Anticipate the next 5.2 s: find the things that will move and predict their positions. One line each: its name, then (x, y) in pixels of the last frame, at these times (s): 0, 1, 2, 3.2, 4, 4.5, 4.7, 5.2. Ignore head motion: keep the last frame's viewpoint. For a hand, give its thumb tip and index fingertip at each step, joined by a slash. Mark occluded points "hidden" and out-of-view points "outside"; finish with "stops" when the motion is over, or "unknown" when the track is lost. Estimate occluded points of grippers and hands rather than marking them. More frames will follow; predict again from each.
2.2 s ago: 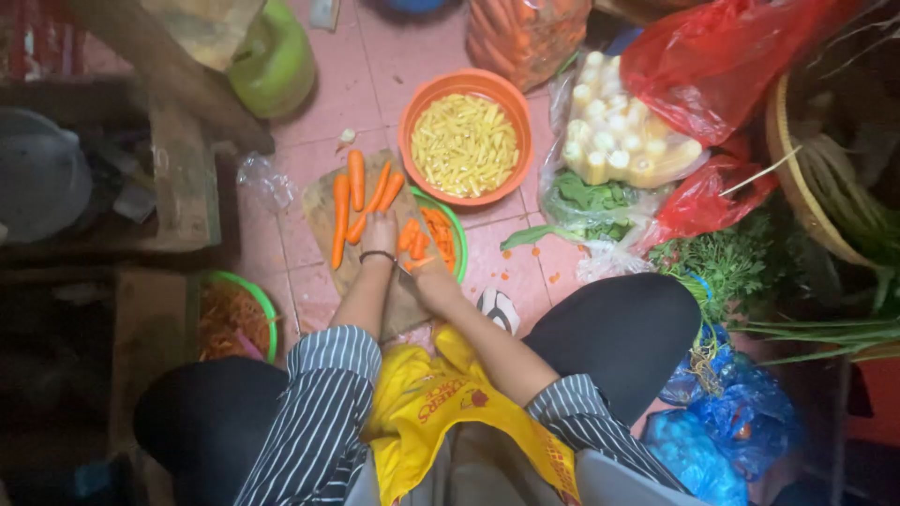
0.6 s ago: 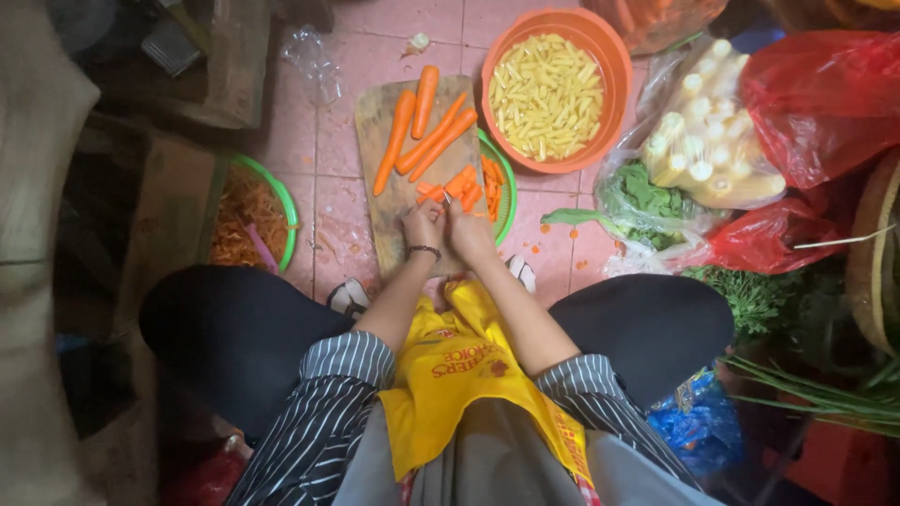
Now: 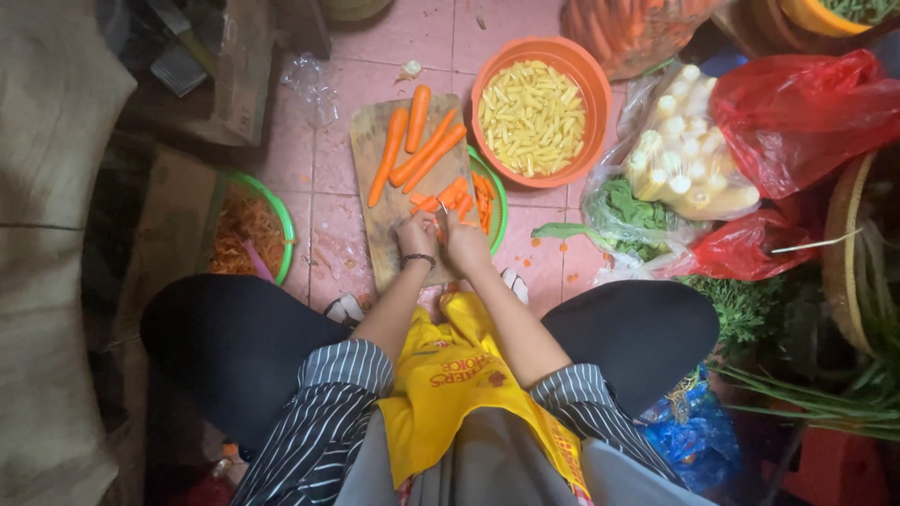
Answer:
small cleaver knife: (443, 211) (442, 213) (439, 222) (475, 247) (500, 222) (483, 220) (460, 221) (438, 218)
left hand: (434, 226)/(432, 219) (427, 230)/(420, 218) (425, 241)/(364, 203) (390, 225)/(364, 208) (402, 247)/(366, 210) (445, 247)/(436, 226) (413, 211)/(419, 218) (423, 234)/(429, 226)
right hand: (441, 227)/(454, 220) (440, 226)/(451, 221) (439, 235)/(450, 231) (483, 238)/(487, 247) (507, 216)/(500, 211) (483, 219)/(490, 213) (460, 230)/(470, 220) (439, 233)/(448, 230)

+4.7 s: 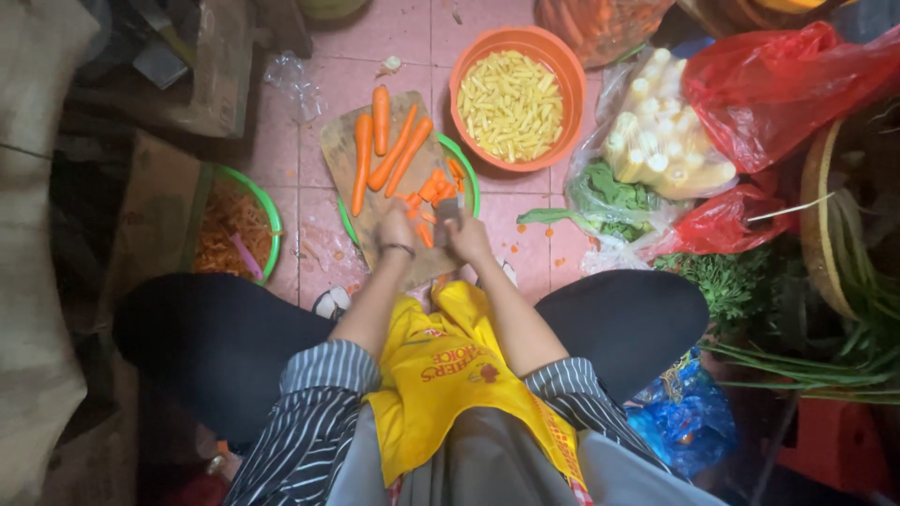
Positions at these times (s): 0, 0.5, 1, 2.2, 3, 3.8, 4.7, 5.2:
small cleaver knife: (449, 211) (427, 208) (431, 206) (443, 214) (430, 213) (453, 206) (422, 212) (425, 210)
left hand: (403, 204)/(409, 210) (413, 225)/(418, 217) (422, 223)/(422, 218) (418, 224)/(420, 220) (422, 218)/(424, 218) (413, 197)/(415, 194) (413, 217)/(414, 217) (409, 218)/(409, 214)
right hand: (449, 220)/(458, 209) (428, 222)/(437, 219) (430, 228)/(435, 220) (441, 228)/(451, 221) (433, 220)/(436, 215) (457, 214)/(465, 207) (424, 222)/(428, 215) (431, 222)/(437, 215)

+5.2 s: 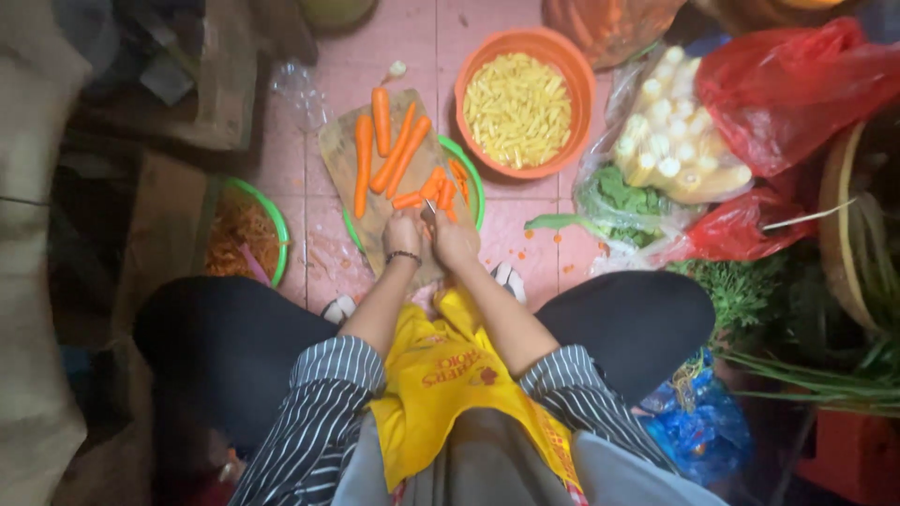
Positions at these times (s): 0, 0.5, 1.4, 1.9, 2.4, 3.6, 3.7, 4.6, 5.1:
small cleaver knife: (429, 211) (443, 210) (429, 202) (428, 203) (424, 205) (422, 199) (421, 204) (420, 209) (420, 248)
left hand: (414, 220)/(414, 216) (416, 221)/(417, 220) (417, 213)/(419, 213) (411, 201)/(418, 207) (418, 210)/(418, 211) (414, 217)/(411, 211) (415, 213)/(413, 208) (411, 214)/(410, 214) (428, 202)/(426, 180)
right hand: (436, 224)/(441, 216) (444, 220)/(451, 197) (428, 214)/(433, 203) (429, 210)/(438, 202) (431, 217)/(433, 208) (425, 210)/(430, 208) (425, 212)/(430, 208) (427, 221)/(431, 213) (423, 253)/(425, 240)

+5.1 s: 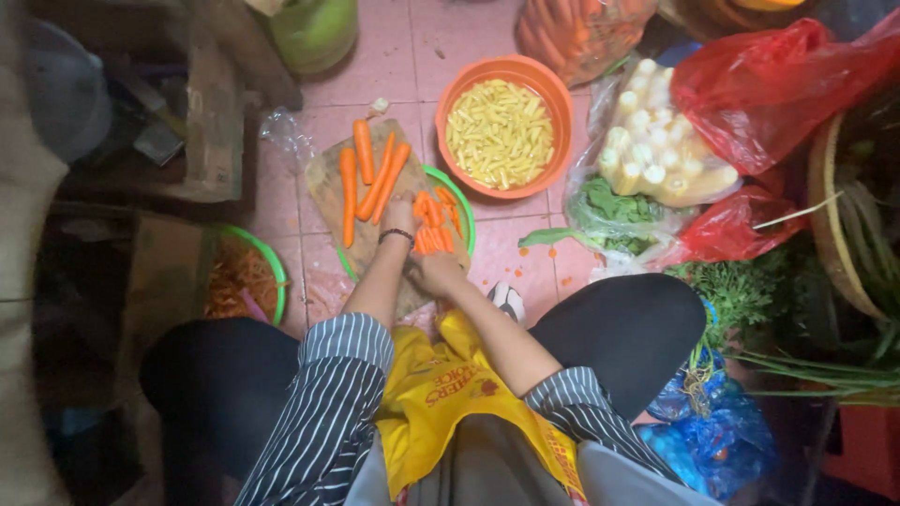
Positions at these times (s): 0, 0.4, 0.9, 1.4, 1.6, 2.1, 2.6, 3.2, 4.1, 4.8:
small cleaver knife: (411, 263) (420, 221) (406, 224) (404, 222) (406, 221) (405, 224) (427, 219) (456, 214) (469, 206) (423, 215)
left hand: (416, 216)/(411, 195) (402, 239)/(394, 230) (400, 234)/(399, 228) (397, 226)/(397, 223) (394, 227)/(394, 220) (400, 230)/(393, 230) (400, 224)/(400, 219) (391, 232)/(395, 228) (362, 246)/(330, 240) (359, 263)/(342, 251)
right hand: (413, 268)/(415, 254) (420, 233)/(431, 230) (411, 230)/(418, 226) (405, 225)/(413, 219) (409, 224)/(418, 220) (411, 235)/(414, 229) (428, 226)/(437, 217) (450, 228)/(458, 220) (467, 219)/(475, 214) (424, 229)/(432, 224)

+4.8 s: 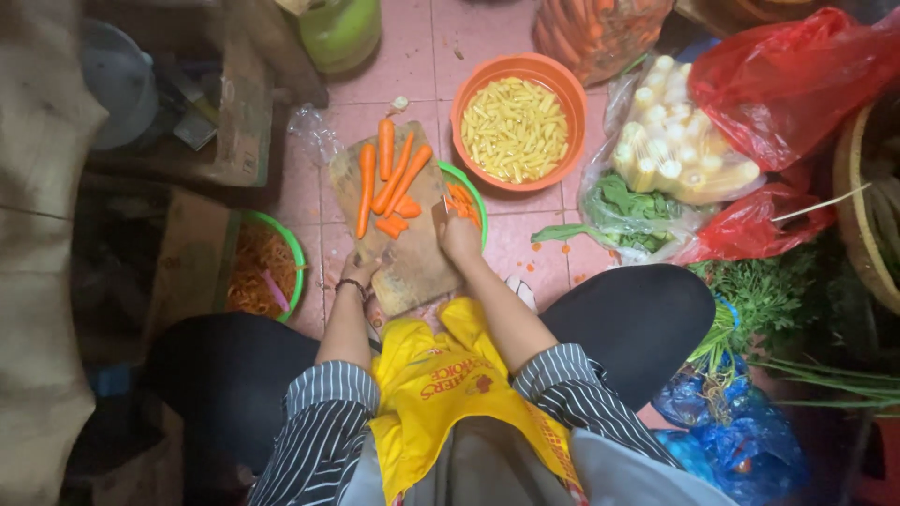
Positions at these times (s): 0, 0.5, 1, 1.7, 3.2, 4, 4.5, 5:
wooden cutting board: (397, 219) (393, 215) (389, 201) stops
small cleaver knife: (442, 211) (461, 198) (440, 202) (425, 205) (424, 219) (429, 226) (431, 209) (428, 217)
short carrot chunk: (408, 208) (398, 204) (396, 194) stops
small carrot slice: (394, 221) (387, 216) (417, 203) (417, 203) (417, 203) (420, 210) (425, 221) (426, 227)
left hand: (378, 257)/(363, 246) (369, 249)/(349, 234) (415, 230)/(414, 217) (425, 223)/(419, 210) (420, 224)/(423, 226) (422, 215)/(428, 207) (421, 218)/(423, 219) (423, 223)/(425, 224)
right hand: (442, 223)/(450, 220) (460, 203)/(467, 208) (443, 214)/(451, 209) (435, 219)/(439, 214) (430, 225)/(432, 225) (428, 240)/(439, 234) (435, 218)/(443, 212) (431, 222)/(436, 219)

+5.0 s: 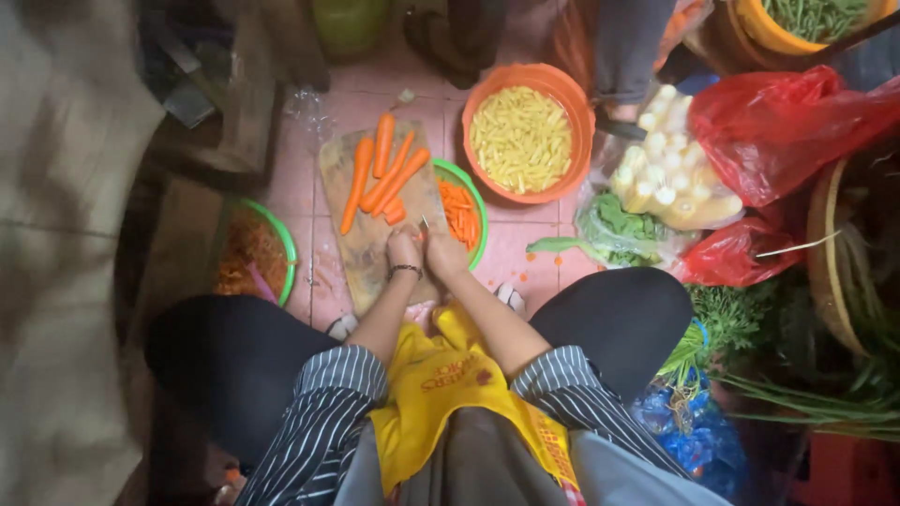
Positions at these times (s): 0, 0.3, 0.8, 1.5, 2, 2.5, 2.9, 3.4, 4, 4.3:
wooden cutting board: (385, 216) (385, 216) (385, 216) (390, 219) (365, 230) (371, 239) (404, 243) (413, 240) stops
small cleaver knife: (425, 228) (426, 228) (430, 232) (438, 226) (477, 204) (440, 235) (489, 228) (451, 244) stops
short carrot chunk: (394, 211) (394, 211) (394, 211) (401, 212) (372, 228) (381, 235) (413, 239) (432, 258) (437, 260) (439, 255)
left hand: (417, 231)/(419, 232) (416, 234)/(420, 235) (420, 239)/(420, 237) (377, 245)/(347, 248) (337, 256)/(314, 255) (342, 261)/(314, 255) (378, 271)/(349, 262) (424, 238)/(424, 239) (433, 259)/(430, 248) (436, 256)/(437, 245)
right hand: (428, 234)/(433, 230) (431, 236)/(438, 230) (437, 243)/(439, 234) (438, 237)/(450, 230) (481, 213)/(481, 215) (446, 246)/(448, 239) (490, 233)/(495, 231) (449, 257)/(461, 249) stops

